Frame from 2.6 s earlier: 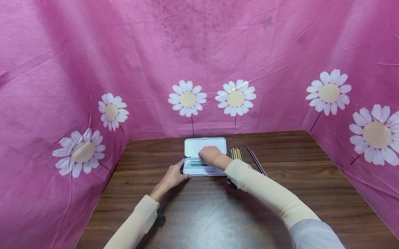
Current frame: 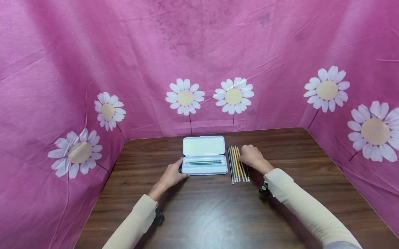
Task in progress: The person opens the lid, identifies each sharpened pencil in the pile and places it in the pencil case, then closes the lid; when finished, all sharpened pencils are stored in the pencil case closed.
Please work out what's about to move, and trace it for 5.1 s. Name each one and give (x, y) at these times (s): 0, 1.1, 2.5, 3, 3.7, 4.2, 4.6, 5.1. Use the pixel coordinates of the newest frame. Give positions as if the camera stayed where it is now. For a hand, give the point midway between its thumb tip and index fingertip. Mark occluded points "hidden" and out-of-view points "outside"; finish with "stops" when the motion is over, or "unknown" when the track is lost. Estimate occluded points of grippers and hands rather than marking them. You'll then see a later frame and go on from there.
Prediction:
yellow sharpened pencil: (241, 164) (243, 164) (228, 152) (213, 151) (207, 157) (203, 160) stops
right hand: (248, 160) (248, 160) (230, 151) (216, 151) (209, 156) stops

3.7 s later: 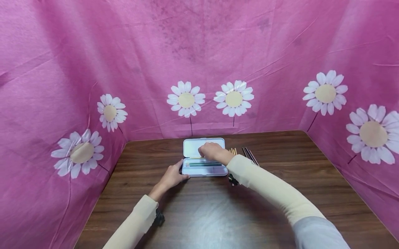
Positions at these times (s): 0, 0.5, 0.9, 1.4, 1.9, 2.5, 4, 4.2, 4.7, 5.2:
yellow sharpened pencil: (234, 151) (234, 151) (234, 151) (234, 151) (234, 151) (234, 151) (242, 164) (242, 165) (241, 159) (231, 154)
right hand: (209, 157) (207, 160) (207, 162) (209, 160) (225, 154) (242, 158) (246, 163) (246, 163) (244, 159) (232, 154)

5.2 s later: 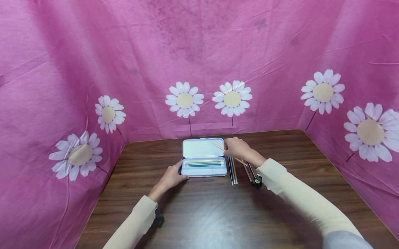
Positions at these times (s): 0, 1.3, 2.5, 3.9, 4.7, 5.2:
yellow sharpened pencil: (229, 154) (203, 160) stops
green sharpened pencil: (233, 168) (233, 168) (233, 168) (233, 168) (240, 164) (240, 160)
right hand: (231, 154) (204, 159) (208, 158) (239, 162) (242, 162) (241, 159)

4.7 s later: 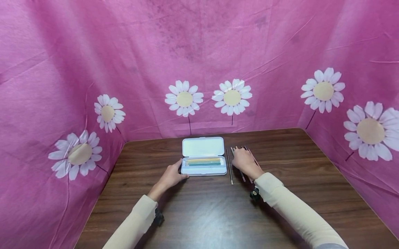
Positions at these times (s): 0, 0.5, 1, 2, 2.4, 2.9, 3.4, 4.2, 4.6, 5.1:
green sharpened pencil: (238, 165) (239, 160) (231, 154) (206, 156) (204, 160) stops
right hand: (242, 161) (241, 158) (234, 153) (208, 156) (205, 159) (207, 160) (207, 160) (210, 137) (207, 138) (201, 145)

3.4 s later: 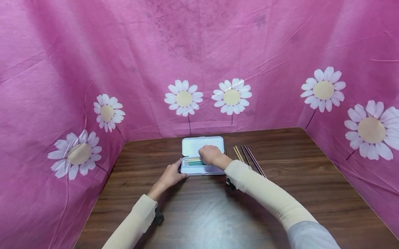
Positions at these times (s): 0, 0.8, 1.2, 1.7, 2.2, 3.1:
white hinged pencil case: (203, 156) (203, 156) (203, 157) (203, 159) (203, 165) (203, 164)
right hand: (207, 160) (209, 136) (206, 138) (200, 145) (199, 163) unknown

